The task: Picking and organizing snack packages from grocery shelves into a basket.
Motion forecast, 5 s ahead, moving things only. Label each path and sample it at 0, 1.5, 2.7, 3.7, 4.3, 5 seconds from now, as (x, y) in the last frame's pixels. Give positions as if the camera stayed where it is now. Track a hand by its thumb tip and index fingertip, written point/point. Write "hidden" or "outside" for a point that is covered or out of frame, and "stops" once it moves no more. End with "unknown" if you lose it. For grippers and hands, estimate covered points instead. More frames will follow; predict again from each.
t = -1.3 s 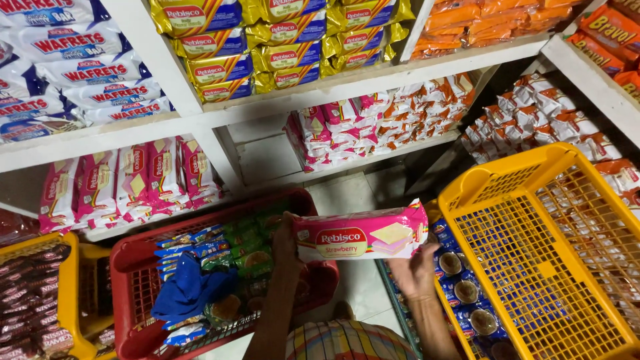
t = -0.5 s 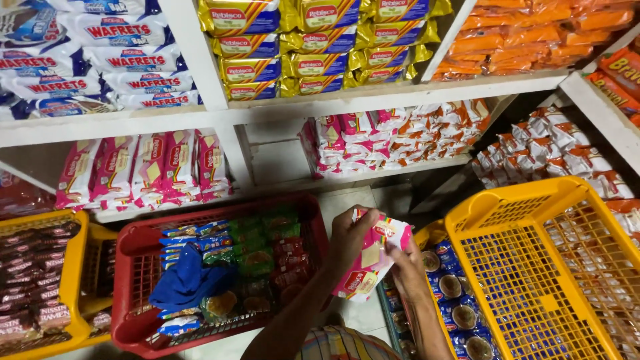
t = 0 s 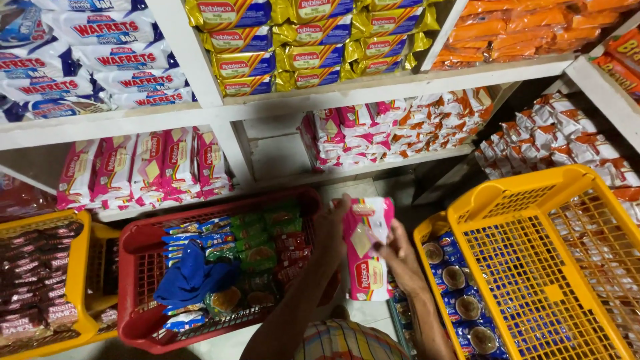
pink Rebisco strawberry biscuit pack: (367, 248) (385, 245) (212, 185) (227, 171) (230, 171) (231, 175)
left hand: (346, 200)/(347, 209) (370, 286)/(364, 272) (216, 219)/(196, 204) (223, 187)/(225, 192) (225, 186)/(226, 190) (219, 196)/(220, 193)
right hand: (381, 244)/(389, 218) (402, 228)/(388, 230) (218, 189)/(222, 176) (213, 167)/(228, 163) (231, 176)/(233, 184) (232, 178)/(237, 184)

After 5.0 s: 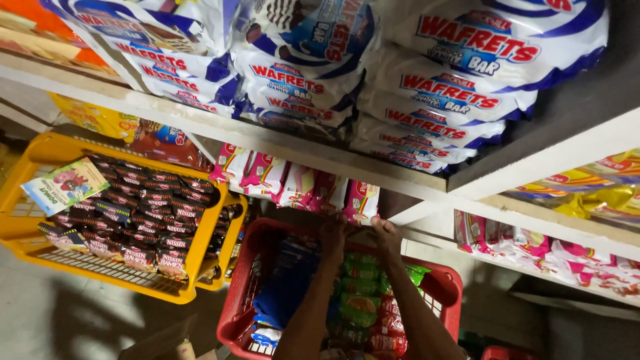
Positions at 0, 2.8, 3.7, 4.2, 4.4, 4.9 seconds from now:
pink Rebisco strawberry biscuit pack: (363, 200) (359, 184) stops
pink Rebisco strawberry biscuit pack: (477, 230) (503, 197) outside outside outside outside
left hand: (343, 218)/(344, 214) (326, 330)/(328, 325) (450, 342)/(440, 314) outside outside outside
right hand: (373, 216)/(373, 222) (502, 185)/(500, 184) outside outside outside outside

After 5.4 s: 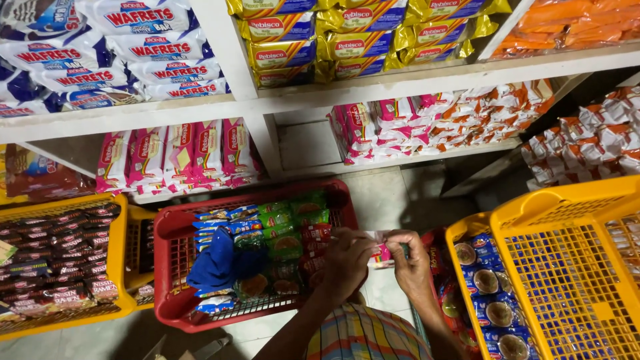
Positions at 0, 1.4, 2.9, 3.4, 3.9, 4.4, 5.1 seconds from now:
pink Rebisco strawberry biscuit pack: (379, 250) (382, 254) (379, 252) (380, 256) (377, 256) (374, 263) (406, 223)
left hand: (374, 249)/(375, 245) (378, 231)/(380, 233) (371, 216)/(375, 225) (372, 228)/(376, 227) (363, 229)/(369, 228) (359, 230)/(359, 230) (377, 274)/(354, 237)
right hand: (386, 245)/(388, 243) (400, 230)/(398, 237) (390, 229)/(389, 228) (380, 228)/(383, 233) (403, 220)/(391, 232) (399, 232)/(394, 218) (433, 221)/(412, 211)

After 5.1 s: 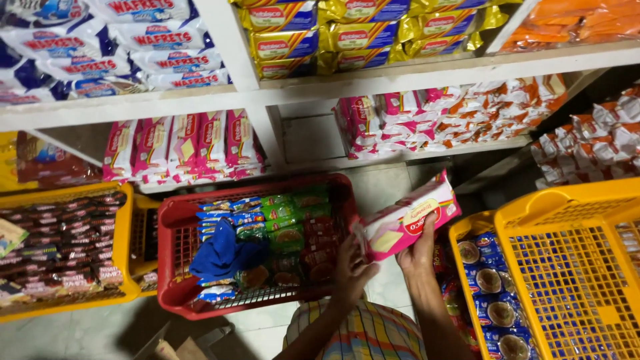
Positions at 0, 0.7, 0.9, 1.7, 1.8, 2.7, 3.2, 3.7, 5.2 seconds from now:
pink Rebisco strawberry biscuit pack: (408, 218) (383, 229) (381, 240) (383, 248) (382, 247) (378, 243) (377, 245) (381, 247) (369, 237)
left hand: (377, 268)/(355, 231) (386, 248)/(374, 215) (392, 260)/(383, 222) (384, 239)/(380, 233) (382, 234)/(380, 235) (377, 230)/(373, 226) (370, 228)/(373, 233) (387, 234)/(388, 233) (367, 230)/(359, 219)
right hand: (435, 217)/(415, 207) (398, 246)/(402, 227) (389, 246)/(389, 220) (390, 234)/(387, 234) (389, 236)/(388, 234) (379, 227)/(378, 229) (386, 233)/(385, 232) (401, 221)/(387, 227) (389, 215)/(380, 219)

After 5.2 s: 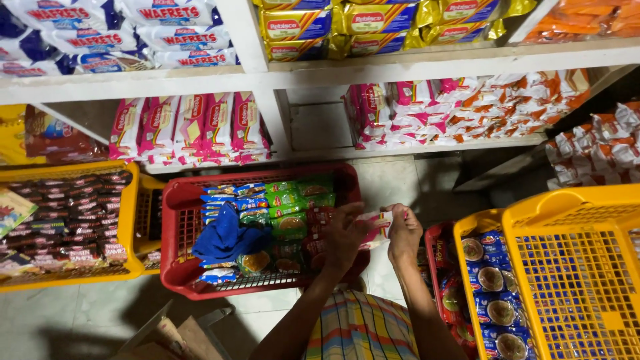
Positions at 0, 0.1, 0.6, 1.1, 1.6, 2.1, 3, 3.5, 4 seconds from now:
pink Rebisco strawberry biscuit pack: (377, 227) (379, 226) (375, 238) (362, 209) (334, 207) (304, 201) (282, 199) (214, 177) (137, 136)
left hand: (375, 220)/(367, 208) (376, 219)/(369, 208) (363, 206)/(364, 207) (315, 176)/(328, 184) (331, 192)/(303, 191) (315, 193)/(289, 193) (291, 203)/(275, 185) (230, 180)/(218, 165) (119, 165)/(138, 154)
right hand: (398, 206)/(389, 209) (396, 205)/(387, 209) (409, 207)/(397, 198) (407, 228)/(403, 217) (382, 217)/(378, 212) (364, 220)/(359, 221) (329, 229)/(325, 210) (254, 201)/(250, 173) (176, 140)/(175, 119)

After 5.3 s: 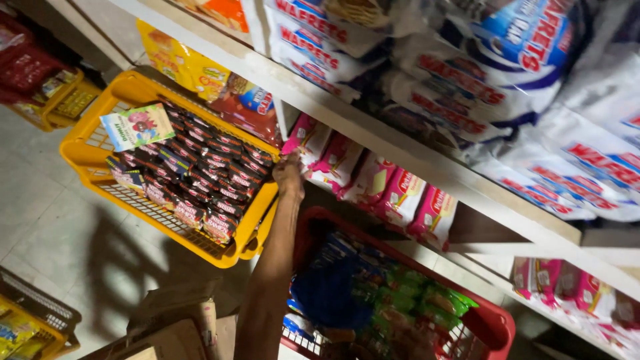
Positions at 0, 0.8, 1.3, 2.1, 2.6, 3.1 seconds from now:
left hand: (293, 152)/(297, 153) (289, 149)/(290, 151) (280, 170)/(286, 179) (370, 353)/(373, 345) outside outside
right hand: (398, 336)/(393, 318) (408, 350)/(402, 340) outside outside outside outside

